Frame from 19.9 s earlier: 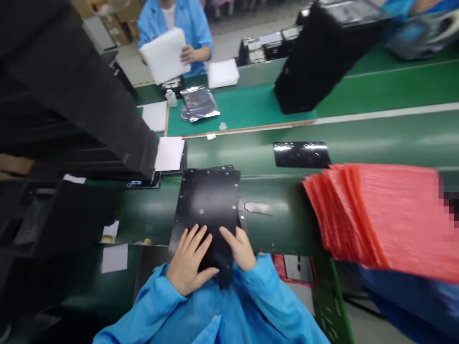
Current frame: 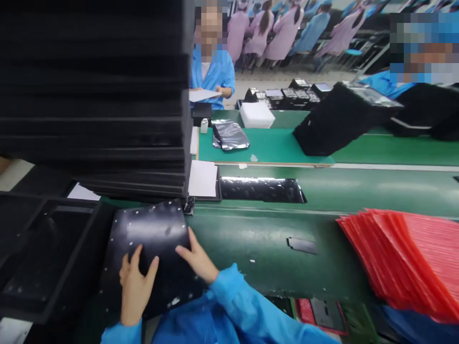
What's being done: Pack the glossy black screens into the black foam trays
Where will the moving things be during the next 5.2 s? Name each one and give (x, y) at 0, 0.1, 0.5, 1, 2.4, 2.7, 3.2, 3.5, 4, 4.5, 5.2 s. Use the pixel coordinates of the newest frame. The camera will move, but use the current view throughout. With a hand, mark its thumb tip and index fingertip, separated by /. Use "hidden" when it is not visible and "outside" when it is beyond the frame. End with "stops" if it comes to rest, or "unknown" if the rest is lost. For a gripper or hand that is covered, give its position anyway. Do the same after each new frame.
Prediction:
black hinged fixture with silver dots: (154, 256) (202, 259) (258, 246) (253, 249) stops
flat metal pry tool: (303, 246) (303, 246) (303, 246) (279, 244) (288, 241) stops
glossy black screen with metal back: hidden hidden hidden hidden (272, 249) (54, 272) (49, 248) (47, 252) stops
glossy black screen: (282, 190) (282, 190) (282, 190) (282, 190) hidden hidden hidden hidden (257, 247) stops
left hand: (153, 255)/(140, 246) (190, 261)/(182, 248) (256, 242)/(246, 235) (283, 280)/(258, 245) (270, 271)/(258, 269) (68, 308)/(64, 293) (68, 245)/(68, 241) (142, 247)/(140, 240) (270, 302)/(267, 294) (245, 277)/(233, 250) (241, 216)/(232, 206)

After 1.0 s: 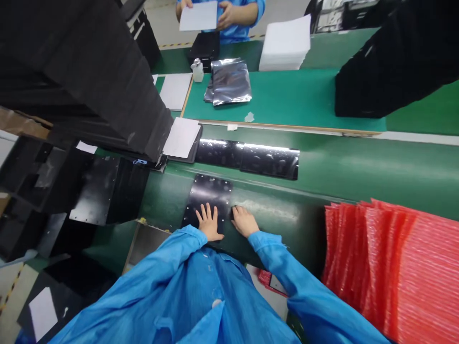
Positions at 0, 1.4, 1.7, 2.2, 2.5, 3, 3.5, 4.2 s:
flat metal pry tool: (235, 210) (248, 210) stops
glossy black screen with metal back: hidden (179, 203) (16, 179) (45, 173) (42, 174) stops
glossy black screen: (268, 161) hidden hidden hidden hidden (214, 208) (210, 205) (210, 205)
left hand: (222, 237)/(214, 206) (169, 218)/(171, 216) (27, 199)/(31, 193) (56, 173)/(60, 171) (84, 180)/(89, 177) (181, 242)/(186, 238) (192, 226)/(191, 206) (205, 178)/(202, 168)

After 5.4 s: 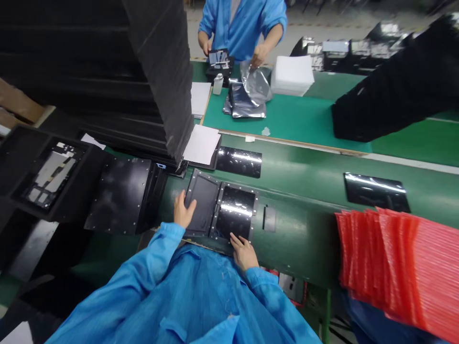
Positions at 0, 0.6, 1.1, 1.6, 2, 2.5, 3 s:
black hinged fixture with silver dots: (215, 208) (239, 216) (239, 216) hidden hidden hidden hidden
black hinged fixture with silver dots: (120, 195) (120, 195) (137, 201) (233, 217) (239, 214) (241, 214) (223, 210)
flat metal pry tool: (270, 218) (270, 218) (270, 218) (270, 218) (267, 219) (270, 221) (280, 223)
left hand: (196, 201)/(187, 190) (218, 242)/(218, 227) (128, 189)/(122, 186) (219, 200)/(219, 200) (259, 237)/(245, 210) (252, 238)/(243, 206) (229, 214)/(215, 200)

